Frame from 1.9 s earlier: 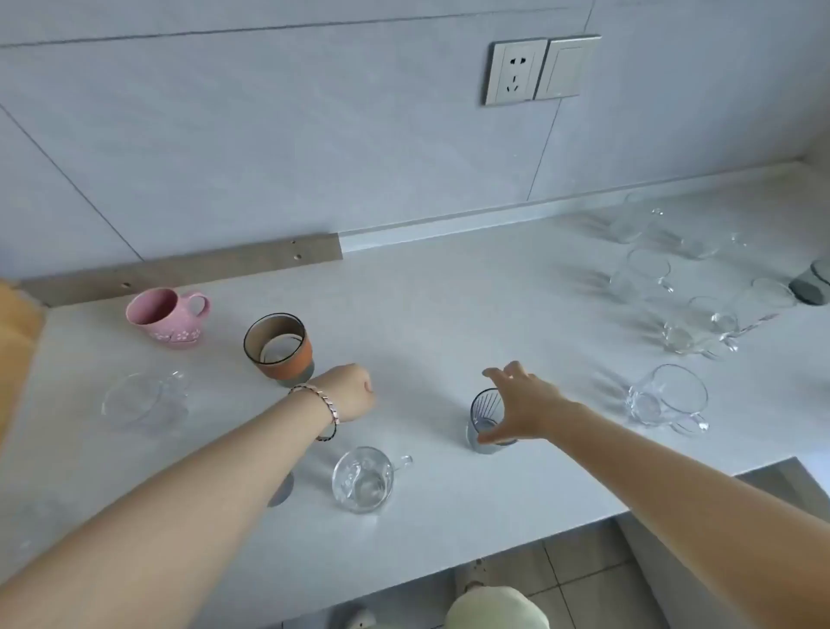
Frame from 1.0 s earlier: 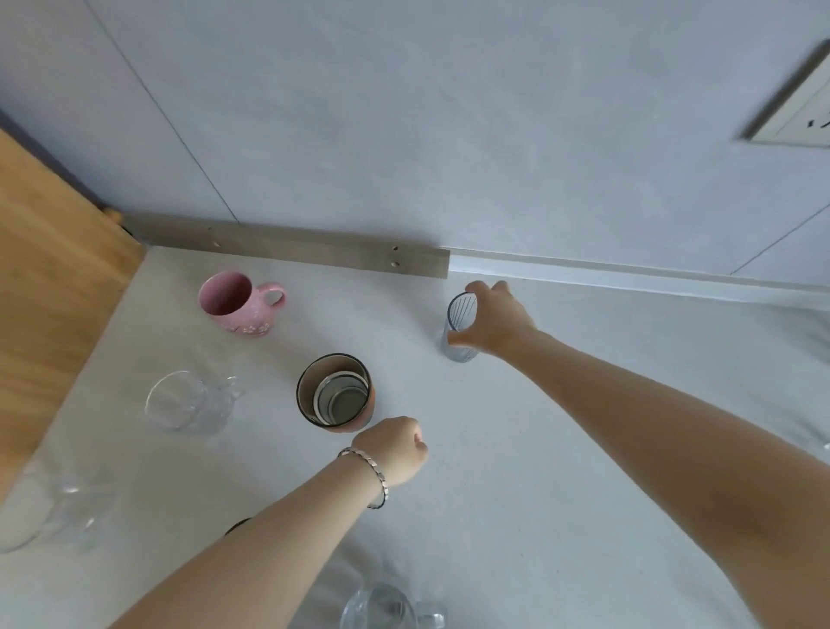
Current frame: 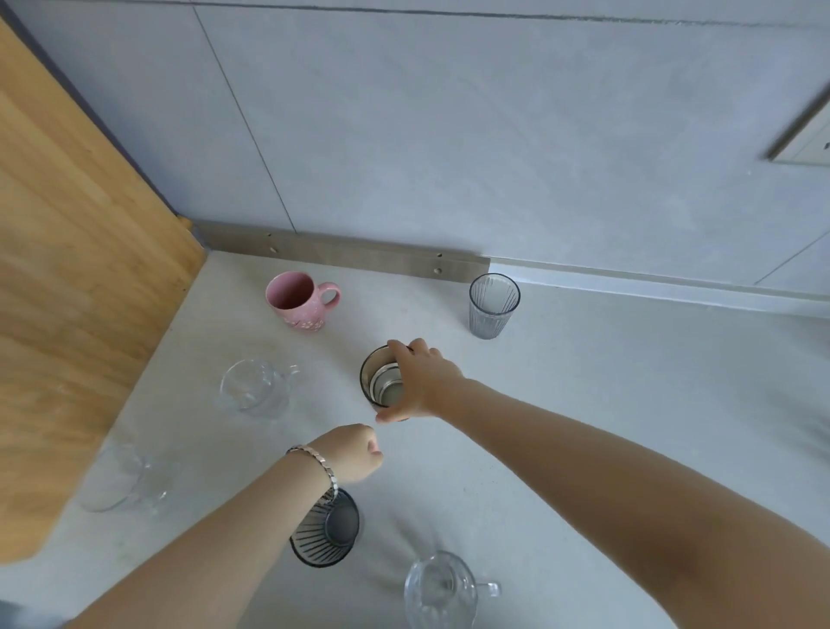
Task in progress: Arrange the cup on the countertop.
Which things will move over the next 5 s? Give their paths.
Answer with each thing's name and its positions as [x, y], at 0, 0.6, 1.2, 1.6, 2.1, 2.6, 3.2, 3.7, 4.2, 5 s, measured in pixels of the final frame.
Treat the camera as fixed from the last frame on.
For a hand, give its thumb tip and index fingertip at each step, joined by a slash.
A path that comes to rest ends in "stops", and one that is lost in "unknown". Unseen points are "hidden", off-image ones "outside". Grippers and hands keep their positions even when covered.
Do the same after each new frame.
glass with orange sleeve: [388, 377] [424, 392] [598, 325] [585, 315] stops
ribbed gray glass tumbler: [326, 528] [326, 528] [326, 528] [326, 528] [326, 528] [421, 466] [689, 367] [665, 331] stops
clear glass mug: [441, 591] [441, 591] [441, 591] [441, 591] [441, 591] [441, 591] [441, 591] [441, 591] [441, 591] [472, 421]
left hand: [374, 449]/[372, 456] [365, 440]/[364, 449] [423, 423]/[422, 433] [408, 414]/[409, 426] [281, 465]/[279, 481] [322, 472]/[323, 486] [490, 420]/[495, 432] [487, 416]/[490, 426] [383, 452]/[387, 462] [348, 467]/[353, 478]
right hand: [376, 417]/[388, 346] [406, 419]/[444, 365] [577, 325]/[630, 304] [563, 370]/[611, 354] [338, 497]/[355, 464] [453, 464]/[428, 447] [719, 373]/[700, 370] [687, 336]/[667, 354] [484, 493]/[484, 483] [496, 430]/[488, 418]

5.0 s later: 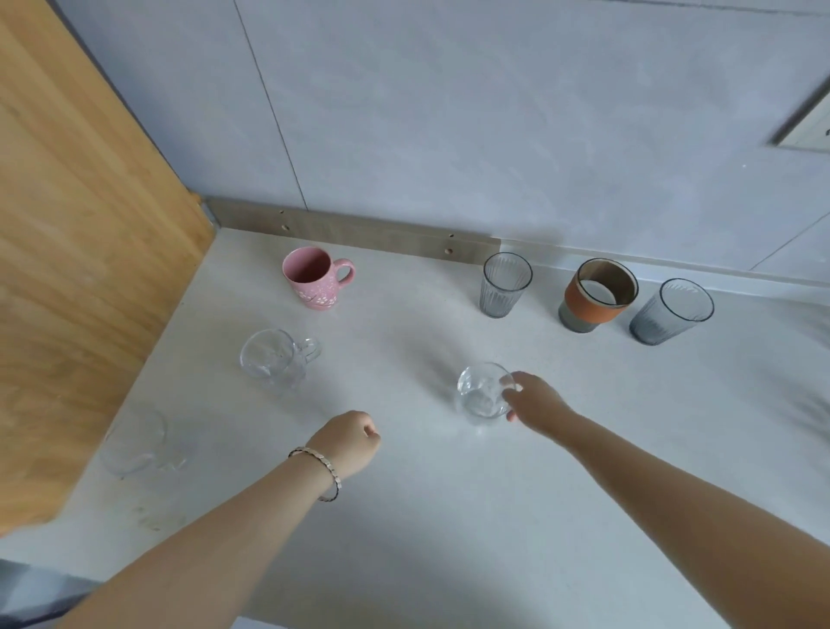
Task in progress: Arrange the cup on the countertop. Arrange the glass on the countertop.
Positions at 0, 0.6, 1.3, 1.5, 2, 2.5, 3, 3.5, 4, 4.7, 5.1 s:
clear glass mug: [484, 390] [484, 337] stops
pink ceramic mug: [313, 278] [313, 278] [305, 273] [329, 289] [513, 411] [740, 399] [707, 318] [722, 321] stops
clear faceted glass mug: [274, 358] [274, 358] [274, 358] [274, 358] [274, 358] [274, 358] [274, 358] [274, 358] [274, 358] [293, 369] [473, 414]
left hand: [367, 432]/[373, 442] [338, 416]/[345, 426] [300, 397]/[306, 403] [301, 399]/[302, 404] [373, 414]/[374, 419] [555, 426]/[561, 435] [560, 410]/[573, 420] [520, 435]/[528, 447] [269, 496]/[261, 511] [215, 482]/[217, 493] [335, 426]/[338, 430]
right hand: [509, 396]/[499, 386] [474, 335]/[499, 311] [291, 291]/[295, 247] [311, 302]/[330, 261] [498, 422]/[513, 370] [762, 403]/[775, 363] [731, 314]/[744, 306] [709, 379]/[696, 361] [371, 427]/[366, 408] [302, 381]/[294, 373] [482, 440]/[488, 438]

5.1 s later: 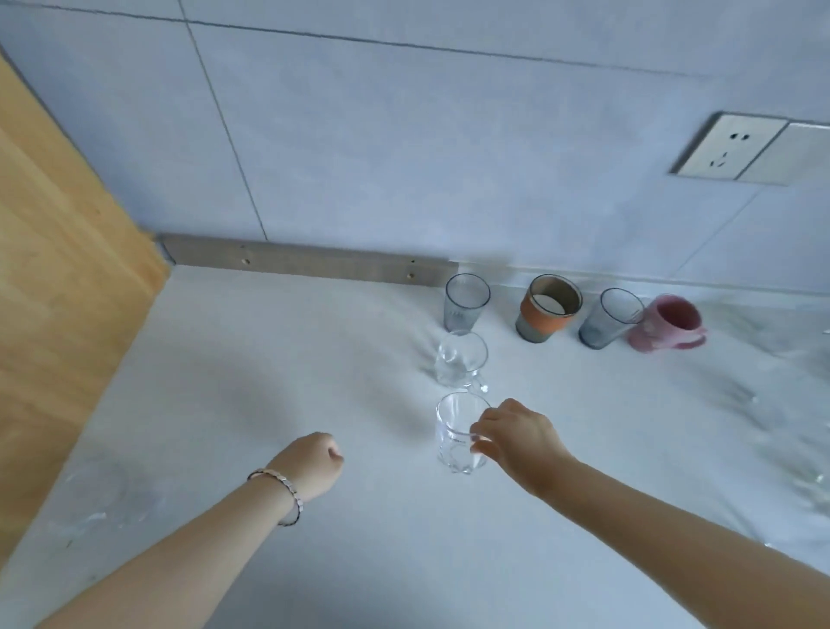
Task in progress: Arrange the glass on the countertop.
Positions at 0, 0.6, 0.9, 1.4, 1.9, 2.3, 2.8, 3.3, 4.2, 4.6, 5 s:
clear faceted glass mug: [462, 431] [544, 358] [543, 362] stops
clear glass mug: [97, 499] [97, 499] [97, 499] [97, 499] [120, 489] [130, 490] [308, 450] [514, 415] [631, 372] [639, 376] [639, 376]
left hand: [328, 455]/[332, 459] [407, 439]/[412, 450] [393, 449]/[400, 460] [273, 521]/[270, 531] [93, 603]/outside [100, 590]/[86, 611] [191, 522]/[182, 537] [367, 457]/[371, 465] [553, 444]/[563, 454] [587, 458]/[596, 472] [635, 491]/[646, 506]
right hand: [475, 453]/[481, 451] [557, 400]/[557, 391] [558, 415]/[560, 402] [410, 429]/[400, 413] [92, 542]/[138, 456] [118, 534]/[139, 453] [294, 487]/[318, 427] [496, 443]/[526, 381] [624, 392]/[646, 346] [755, 466]/[742, 439] outside/[828, 533]

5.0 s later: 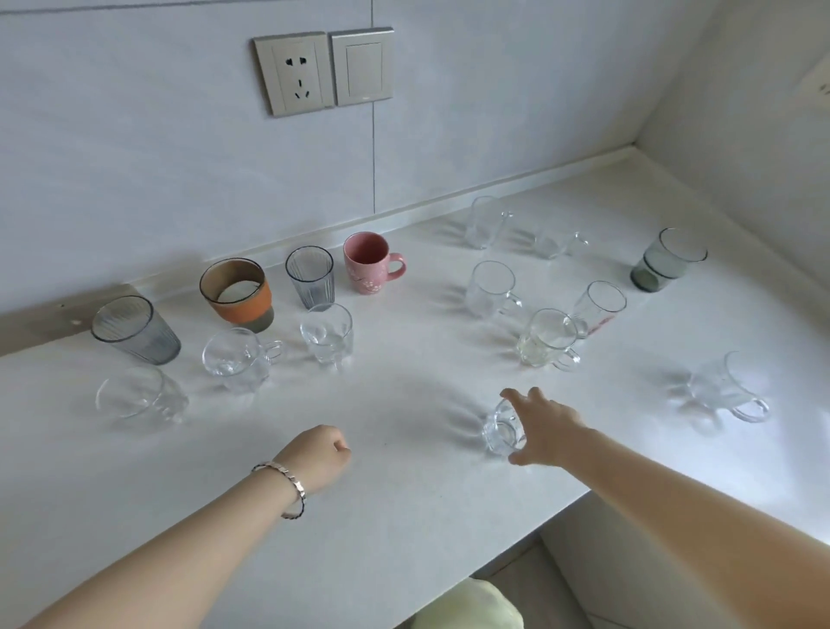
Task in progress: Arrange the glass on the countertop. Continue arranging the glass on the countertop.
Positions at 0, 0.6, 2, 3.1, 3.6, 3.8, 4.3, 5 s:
clear patterned glass mug: [507, 427] [446, 325] [392, 307] stops
clear smooth glass mug: [492, 289] [492, 289] [455, 283] stops
yellowish clear glass mug: [547, 338] [547, 338] [547, 338] [483, 344] [215, 456] [157, 475] [154, 493] [154, 493]
clear glass with red print: [597, 309] [597, 309] [597, 309] [597, 309] hidden hidden hidden [580, 315]
left hand: [340, 448]/[343, 460] [351, 410]/[358, 416] [373, 393]/[380, 400] [356, 430]/[366, 437] [127, 599]/[134, 608] [71, 627]/outside [136, 588]/[144, 597] [451, 389]/[463, 394]
right hand: [507, 459]/[501, 391] [442, 344]/[439, 293] [454, 297]/[451, 252] [486, 371]/[474, 317] [208, 498]/[198, 419] [143, 519]/[146, 438] [228, 517]/[225, 442] [588, 309]/[583, 284]

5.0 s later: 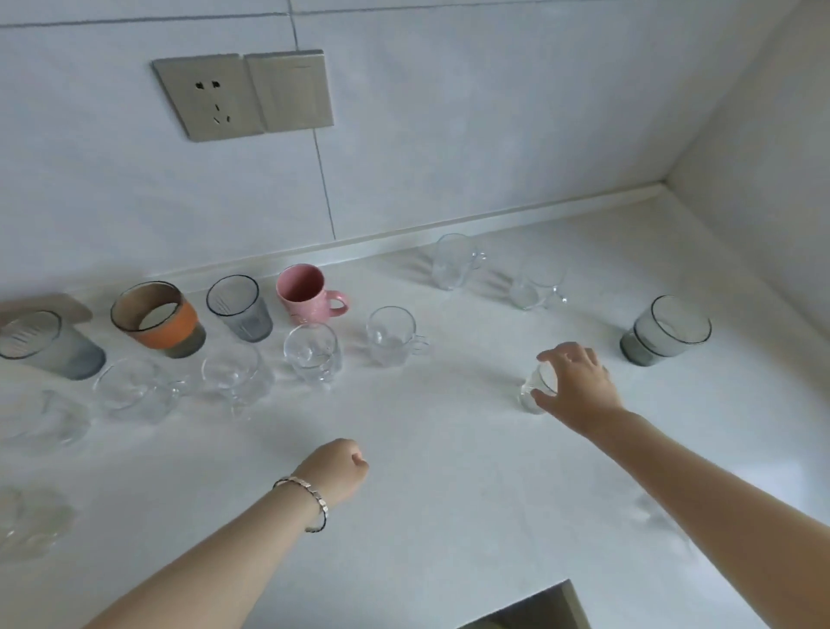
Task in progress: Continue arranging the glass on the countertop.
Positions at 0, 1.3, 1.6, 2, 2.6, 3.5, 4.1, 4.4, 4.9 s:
clear glass with red print: [541, 386] [381, 284] stops
clear glass mug: [454, 261] [454, 261] [454, 261] [450, 266] [441, 381] [135, 468] [130, 477] stops
left hand: [357, 458]/[361, 470] [320, 414]/[328, 420] [331, 411]/[337, 417] [336, 406]/[340, 412] [286, 468]/[294, 477] outside [174, 542]/[163, 565] [361, 473]/[362, 486] [498, 439]/[503, 452]
right hand: [535, 389]/[539, 356] [372, 298]/[379, 257] [441, 277]/[421, 243] [443, 277]/[446, 239] [438, 413]/[428, 353] [83, 505]/[132, 431] [319, 476]/[336, 458] [523, 442]/[527, 427] [705, 515]/[711, 477]

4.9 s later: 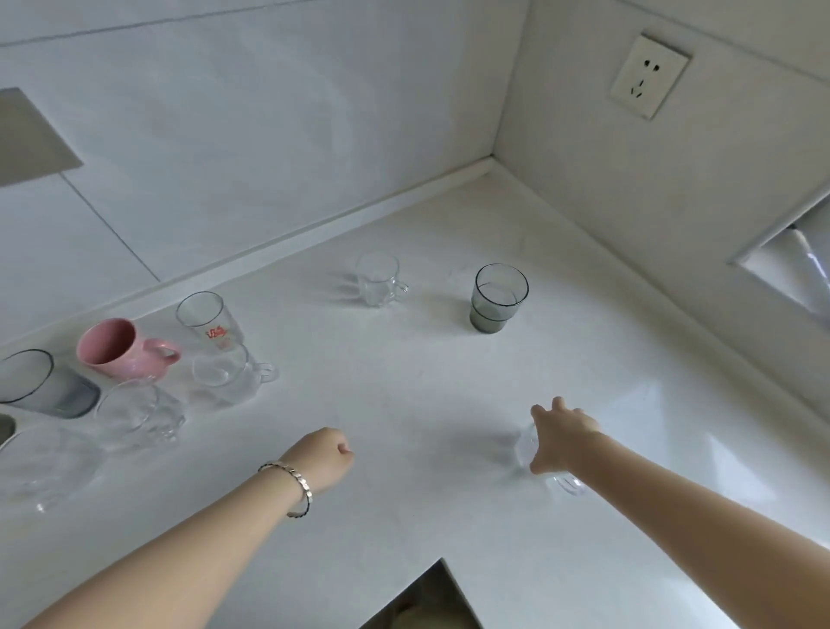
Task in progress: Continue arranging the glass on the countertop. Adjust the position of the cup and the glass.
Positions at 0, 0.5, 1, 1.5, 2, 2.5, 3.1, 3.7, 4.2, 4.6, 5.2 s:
clear glass mug with large handle: [539, 450] [389, 422] [126, 521] [140, 514] [92, 541] stops
small clear glass mug: [379, 279] [379, 279] [379, 279] [379, 279] [379, 279] [377, 277] [366, 302] [145, 497] [139, 501] [118, 507] hidden
left hand: [342, 447]/[345, 460] [221, 514]/[229, 522] outside outside [198, 502]/[190, 519] [381, 287]/[362, 265] [378, 313]/[352, 280] [168, 510]/[124, 469] [176, 503]/[132, 477] [256, 457]/[249, 455] [390, 383]/[390, 387]
right hand: [531, 462]/[539, 423] [368, 453]/[370, 390] [21, 614]/[22, 529] [11, 622]/[30, 506] [339, 429]/[351, 409] [430, 312]/[431, 306] [421, 326]/[423, 323] [307, 420]/[314, 407] [310, 438]/[319, 420] [352, 420]/[358, 405] [476, 292]/[493, 260]

